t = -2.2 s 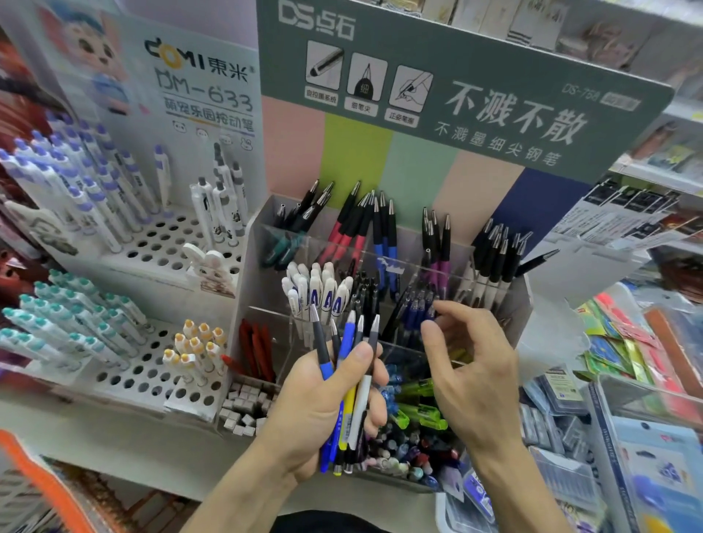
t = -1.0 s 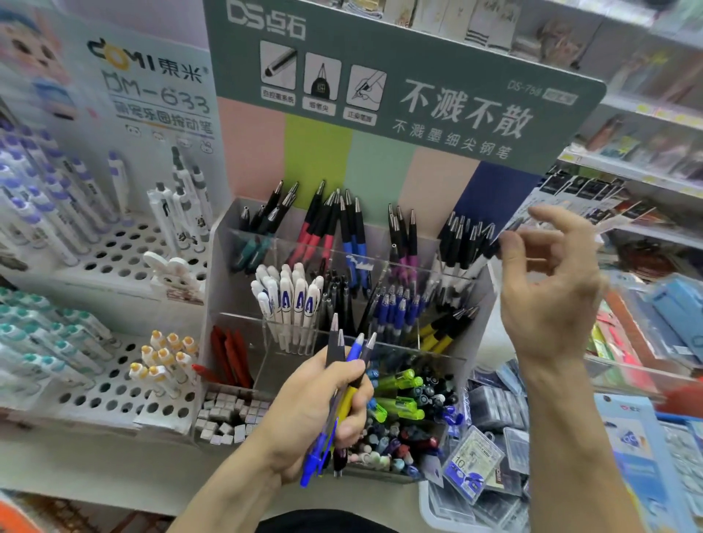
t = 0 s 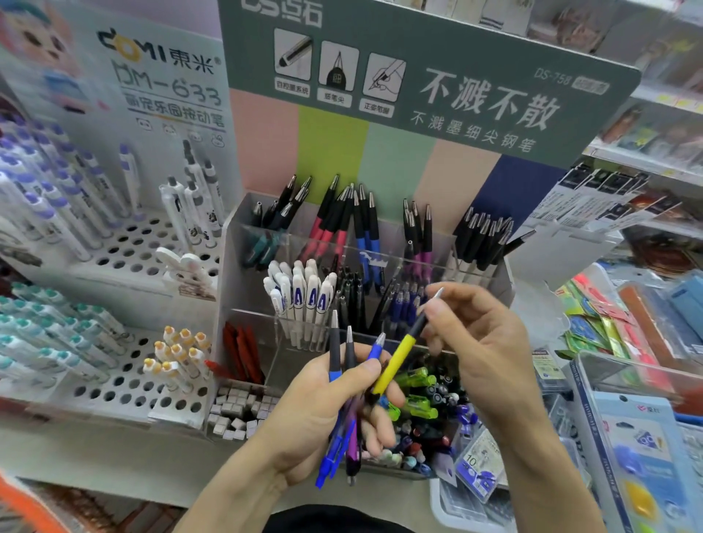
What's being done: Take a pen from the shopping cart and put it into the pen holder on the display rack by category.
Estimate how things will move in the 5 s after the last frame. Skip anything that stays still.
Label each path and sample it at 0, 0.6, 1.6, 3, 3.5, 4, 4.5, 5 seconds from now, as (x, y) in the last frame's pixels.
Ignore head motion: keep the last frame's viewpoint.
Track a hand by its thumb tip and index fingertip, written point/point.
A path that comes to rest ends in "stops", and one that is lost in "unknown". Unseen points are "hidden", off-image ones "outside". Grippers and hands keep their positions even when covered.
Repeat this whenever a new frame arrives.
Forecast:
yellow pen with black grip: (400, 355) (451, 337) (450, 339) hidden hidden hidden hidden hidden
clear blue ballpoint pen: (350, 411) (363, 396) (434, 326) hidden hidden hidden hidden hidden
magenta pen with black grip: (351, 412) (356, 403) (350, 417) (381, 375) (455, 251) (429, 248) (429, 248) hidden
blue pen with black grip: (335, 379) (339, 390) (337, 397) (349, 392) (359, 361) (358, 337) (382, 347) (388, 235)
left hand: (387, 363)/(396, 371) (374, 371)/(387, 357) (374, 367)/(389, 381) (373, 363)/(396, 386) (360, 364)/(383, 347) (356, 350)/(375, 335) (377, 362)/(392, 348) (355, 376)/(360, 370)
right hand: (435, 307)/(427, 295) (466, 323)/(472, 312) (485, 294)/(497, 283) (428, 320)/(405, 319) (501, 202)/(506, 188) (452, 236)/(444, 224) (403, 310)/(409, 296) (402, 192)/(414, 179)

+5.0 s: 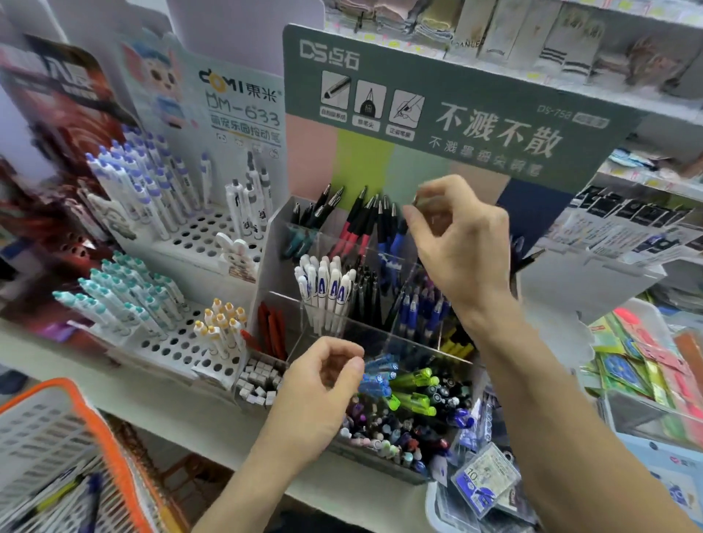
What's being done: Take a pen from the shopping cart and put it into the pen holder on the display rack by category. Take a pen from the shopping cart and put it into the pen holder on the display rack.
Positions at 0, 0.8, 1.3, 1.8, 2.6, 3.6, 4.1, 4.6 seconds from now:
left hand: (356, 359)/(361, 355) outside outside outside outside outside outside outside
right hand: (412, 204)/(424, 194) (133, 509)/(135, 497) outside outside outside outside outside outside

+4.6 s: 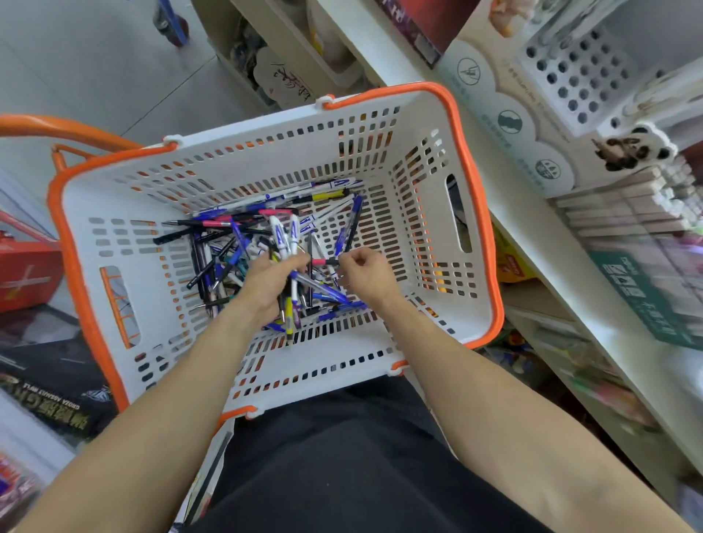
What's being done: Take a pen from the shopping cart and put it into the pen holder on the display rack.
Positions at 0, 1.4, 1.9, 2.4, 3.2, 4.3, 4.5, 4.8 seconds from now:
white pen with blue logo: hidden hidden (385, 308) (586, 345) outside outside outside outside
magenta pen with black grip: hidden hidden hidden (555, 324) outside hidden hidden hidden
clear blue ballpoint pen: hidden hidden (359, 304) (535, 335) outside outside outside outside
left hand: (314, 259)/(304, 260) (328, 319)/(334, 316) (404, 314)/(400, 303) (594, 332)/(578, 323) outside outside outside outside
right hand: (343, 256)/(340, 264) (309, 292)/(307, 264) (383, 291)/(390, 248) (596, 297)/(606, 256) outside outside outside outside

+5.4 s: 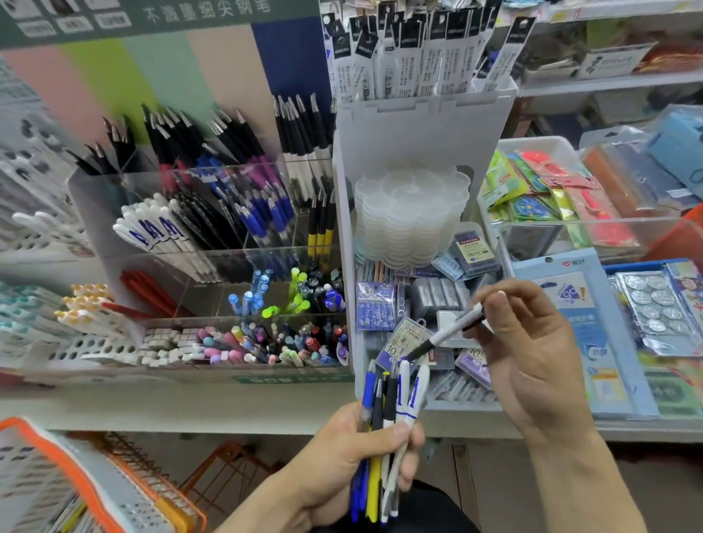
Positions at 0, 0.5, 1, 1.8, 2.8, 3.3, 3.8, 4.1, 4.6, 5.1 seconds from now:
white pen with blue logo: (405, 437) (394, 384) (424, 418) (433, 450) (351, 489) (342, 490) (320, 484) (311, 427) (210, 234) (200, 296)
white pen with blue logo: (399, 429) (384, 385) (412, 413) (421, 445) (349, 489) (343, 481) (321, 459) (307, 438) (229, 387) (201, 374)
white pen with black grip: (448, 332) (427, 384) (410, 428) (417, 462) (344, 492) (302, 509) (255, 467) (229, 444) (190, 409) (155, 390)
yellow pen with black grip: (376, 456) (379, 445) (397, 444) (477, 328) (307, 509) (275, 512) (268, 495) hidden hidden hidden
magenta pen with black grip: hidden hidden hidden hidden hidden (287, 500) (279, 467) (269, 426) hidden hidden
yellow pen with black grip: hidden hidden hidden (394, 488) (285, 522) (246, 528) (257, 496) (249, 455) (178, 408) (143, 402)
clear blue ballpoint pen: (362, 440) (362, 411) (385, 425) (396, 441) (282, 488) (240, 504) (248, 480) (240, 451) (162, 415) (129, 399)
left hand: (420, 429)/(425, 431) (397, 362)/(424, 387) (445, 413)/(448, 407) (463, 452)/(454, 456) (339, 479)/(371, 441) (291, 482)/(330, 462) (310, 466)/(328, 435) (301, 442)/(316, 441) (194, 359)/(213, 355) (148, 350)/(185, 353)
right hand: (504, 304)/(491, 294) (384, 458)/(391, 448) (440, 346)/(434, 328) (530, 313)/(524, 300) (299, 451)/(307, 431) (306, 437)/(292, 448) (302, 421)/(310, 407) (319, 378)/(345, 339) (226, 215)/(226, 184) (192, 286)/(182, 279)

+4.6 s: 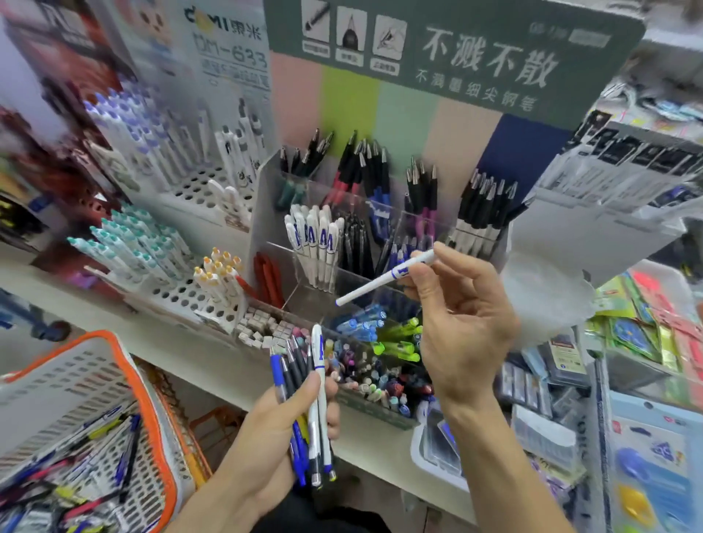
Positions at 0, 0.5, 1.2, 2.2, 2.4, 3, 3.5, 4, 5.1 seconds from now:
white pen with blue logo: (387, 277) (310, 298) (293, 292) stops
white pen with blue logo: (323, 401) (293, 373) (308, 355) (293, 297) stops
white pen with black grip: (312, 423) (270, 382) (278, 363) (264, 343) (276, 341) (415, 261) (497, 214) hidden hidden
yellow pen with black grip: hidden hidden (267, 368) (254, 353) (264, 352) (308, 338) (367, 309) (398, 297) (459, 288)
magenta pen with black grip: hidden hidden hidden (253, 338) (266, 335) (304, 335) (365, 298) (385, 297) (397, 313)
white pen with black grip: hidden hidden hidden (233, 335) (247, 331) (290, 327) (352, 293) (373, 289) (386, 307)
yellow pen with black grip: (302, 418) (257, 389) (258, 369) (232, 359) (243, 357) (293, 338) (339, 321) (359, 313) (373, 334)
clear blue ballpoint pen: (288, 418) (246, 380) (249, 363) (224, 348) (236, 345) (281, 337) (334, 306) (353, 303) (370, 320)
left hand: (324, 376)/(342, 380) (278, 344)/(298, 356) (286, 338)/(300, 336) (268, 328)/(283, 328) (281, 323)/(294, 326) (324, 322)/(333, 326) (381, 291)/(393, 296) (408, 299)/(413, 295) (412, 301)/(420, 292)
right hand: (414, 271)/(433, 248) (310, 289)/(302, 278) (296, 312)/(297, 281) (291, 286)/(276, 262) (303, 289)/(291, 289) (434, 248)/(465, 218) (504, 205)/(529, 174) (455, 244)/(455, 237) (472, 284)/(478, 277)

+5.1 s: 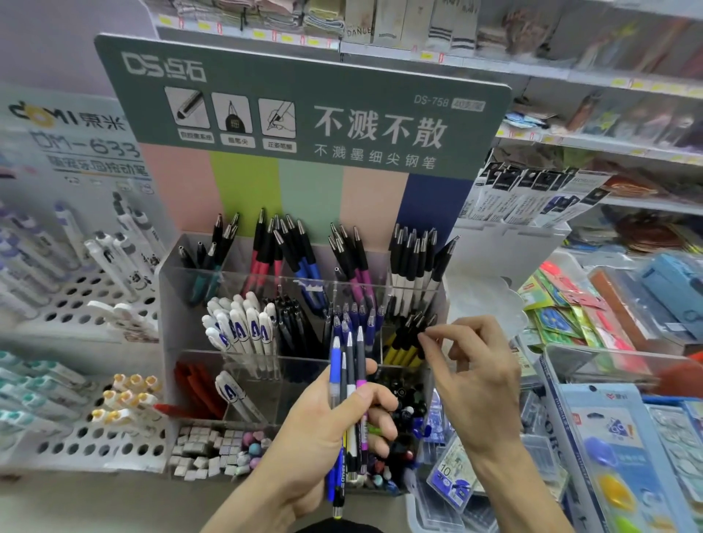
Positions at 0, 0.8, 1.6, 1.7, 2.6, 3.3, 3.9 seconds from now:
magenta pen with black grip: (361, 396) (379, 411) (385, 266) (376, 272) (365, 266) stops
white pen with black grip: (350, 401) (360, 412) (324, 395) (325, 395) (364, 370) (447, 268) (435, 261)
yellow pen with black grip: (343, 434) (345, 447) (318, 421) (319, 421) (319, 436) (331, 408) (339, 411)
clear blue ballpoint pen: (335, 418) (337, 428) (306, 410) (308, 411) (308, 422) (320, 405) (324, 393)
left hand: (376, 383)/(379, 365) (382, 400)/(397, 384) (331, 371)/(352, 361) (330, 371)/(351, 359) (343, 381)/(362, 402) (340, 390)/(351, 363) (347, 371)/(374, 366)
right hand: (426, 339)/(431, 331) (388, 372)/(392, 340) (405, 236)/(413, 214) (382, 245)/(382, 225) (392, 327)/(395, 312) (473, 245)/(490, 226) (367, 335)/(367, 311)

